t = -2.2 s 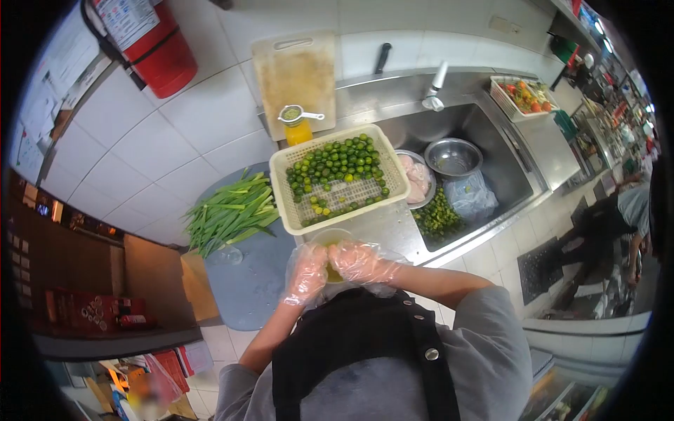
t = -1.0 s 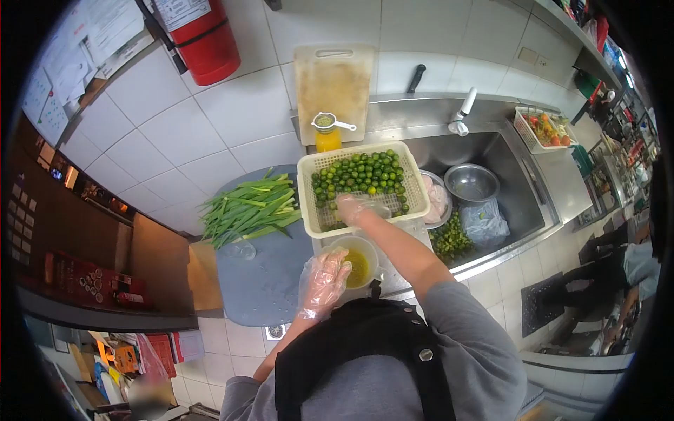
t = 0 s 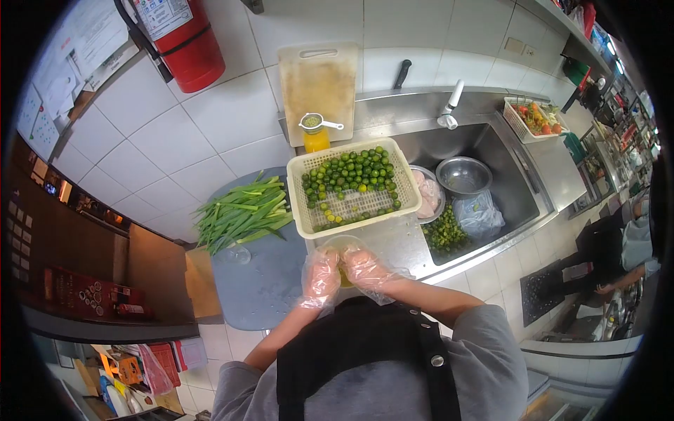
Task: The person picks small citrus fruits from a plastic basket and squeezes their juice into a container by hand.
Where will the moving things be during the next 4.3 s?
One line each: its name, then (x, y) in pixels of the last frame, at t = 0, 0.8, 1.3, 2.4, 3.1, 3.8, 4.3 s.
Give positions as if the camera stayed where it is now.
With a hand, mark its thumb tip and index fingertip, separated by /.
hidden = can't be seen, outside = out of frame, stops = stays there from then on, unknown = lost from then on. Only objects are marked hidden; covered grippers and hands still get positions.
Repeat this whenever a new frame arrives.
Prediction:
small green citrus fruits: hidden hidden hidden hidden (326, 224) (344, 256) (343, 260)
left hand: (334, 261)/(336, 257) (334, 262)/(336, 256) (338, 264)/(338, 262) (345, 265)/(342, 256) (327, 254)/(324, 241) (340, 262)/(339, 248) (336, 265)/(339, 258)
right hand: (342, 256)/(342, 259) (347, 260)/(347, 255) (346, 262)/(349, 259) (424, 186)/(422, 177) (331, 223)/(331, 221) (340, 255)/(341, 254) (342, 264)/(345, 262)

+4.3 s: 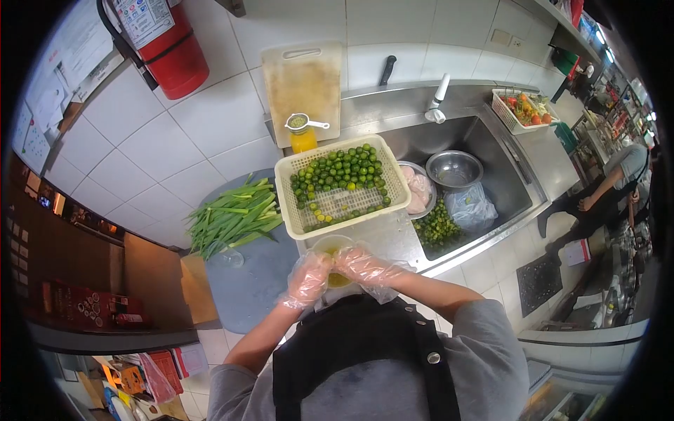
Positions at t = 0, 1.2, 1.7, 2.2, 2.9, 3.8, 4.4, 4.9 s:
small green citrus fruits: hidden hidden hidden hidden (310, 204) (327, 256) (338, 260) (334, 261)
left hand: (327, 264)/(330, 258) (331, 260)/(335, 252) (327, 260)/(331, 250) (336, 263)/(334, 251) (311, 251)/(309, 237) (325, 258)/(325, 248) (332, 256)/(335, 255) (327, 260)/(327, 255)
right hand: (333, 264)/(336, 262) (341, 261)/(339, 255) (341, 258)/(340, 253) (414, 199)/(412, 192) (312, 203)/(311, 203) (328, 258)/(328, 249) (335, 261)/(336, 256) (335, 253)/(336, 253)

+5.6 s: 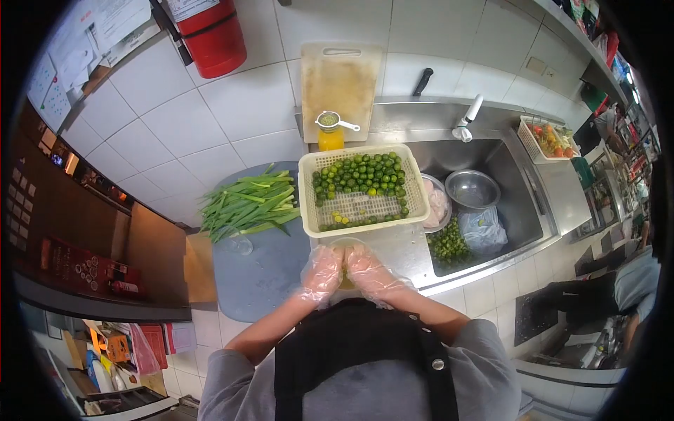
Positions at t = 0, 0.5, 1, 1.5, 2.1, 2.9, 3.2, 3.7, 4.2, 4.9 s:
small green citrus fruits: (344, 262) (342, 263) (344, 257) (372, 242) hidden hidden hidden hidden hidden hidden
right hand: (347, 254)/(346, 253) (348, 259)/(348, 253) (350, 257)/(348, 254) (383, 241)/(375, 239) (326, 193)/(328, 190) (344, 253)/(345, 257) (347, 268)/(345, 262) (351, 268)/(353, 268) (351, 260)/(346, 244) (348, 262)/(346, 262)

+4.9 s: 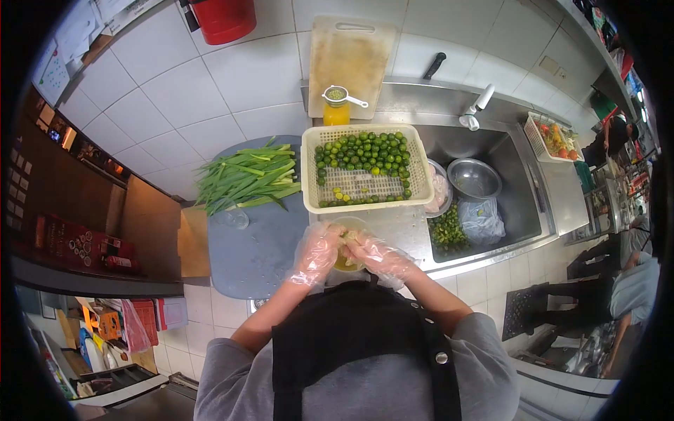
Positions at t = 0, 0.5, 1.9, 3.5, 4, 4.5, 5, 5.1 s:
small green citrus fruits: hidden hidden hidden hidden (345, 195) (351, 237) stops
left hand: (341, 236)/(341, 227) (336, 231)/(345, 222) (343, 247)/(344, 239) (342, 187)/(345, 186) (344, 199)/(352, 194) (344, 241)/(356, 235) (345, 233)/(343, 229) (347, 232)/(345, 227)
right hand: (349, 241)/(347, 240) (351, 235)/(347, 231) (336, 183)/(334, 181) (334, 247)/(337, 248) (447, 215)/(446, 212) (400, 223)/(396, 215) (351, 237)/(351, 238) (350, 241)/(353, 237)

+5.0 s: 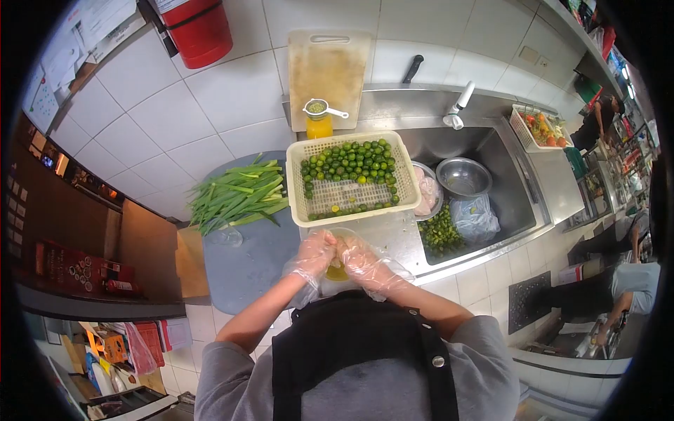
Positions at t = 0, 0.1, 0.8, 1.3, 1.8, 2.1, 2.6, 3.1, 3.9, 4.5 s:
small green citrus fruits: (337, 247) (338, 247) (334, 250) (441, 217) hidden hidden hidden hidden hidden hidden
small green citrus fruits: hidden hidden hidden (341, 198) (343, 249) (339, 252) hidden hidden hidden hidden
small green citrus fruits: hidden hidden hidden hidden hidden hidden hidden (350, 193) (334, 244) (333, 254)
left hand: (334, 244)/(332, 240) (336, 243)/(333, 239) (337, 204)/(343, 198) (339, 203)/(343, 200) (332, 252)/(340, 249) (324, 242)/(330, 241) (352, 194)/(356, 193) (351, 198)/(355, 193) (335, 242)/(331, 242) (332, 239)/(331, 239)
right hand: (339, 248)/(340, 248) (340, 251)/(342, 247) (333, 251)/(332, 251) (426, 220)/(429, 211) (342, 254)/(343, 259) (341, 256)/(340, 257) (348, 250)/(346, 250) (393, 218)/(391, 215) (338, 255)/(338, 249) (343, 257)/(341, 255)

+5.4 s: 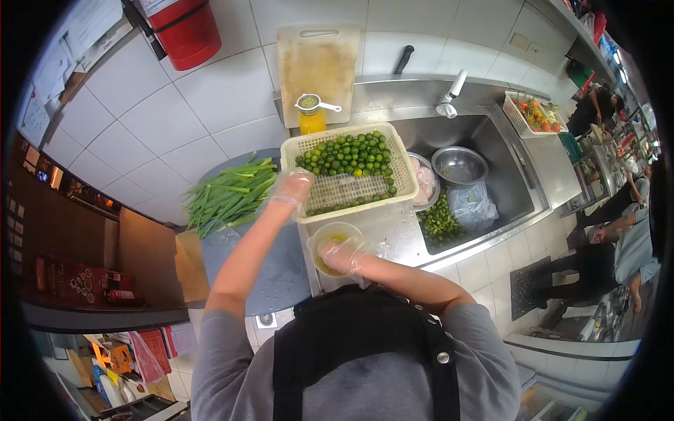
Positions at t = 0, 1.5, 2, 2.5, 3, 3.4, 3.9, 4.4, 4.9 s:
left hand: (305, 180)/(305, 179) (334, 247)/(339, 237) (334, 251)/(335, 247) (331, 247)/(331, 242) stops
right hand: (324, 247)/(328, 248) (336, 241)/(335, 245) (337, 251)/(341, 243) (336, 250)/(336, 246) (338, 245)/(336, 243) (341, 247)/(338, 239) (338, 248)/(342, 245) (338, 246)/(335, 241) (338, 242)/(336, 247)

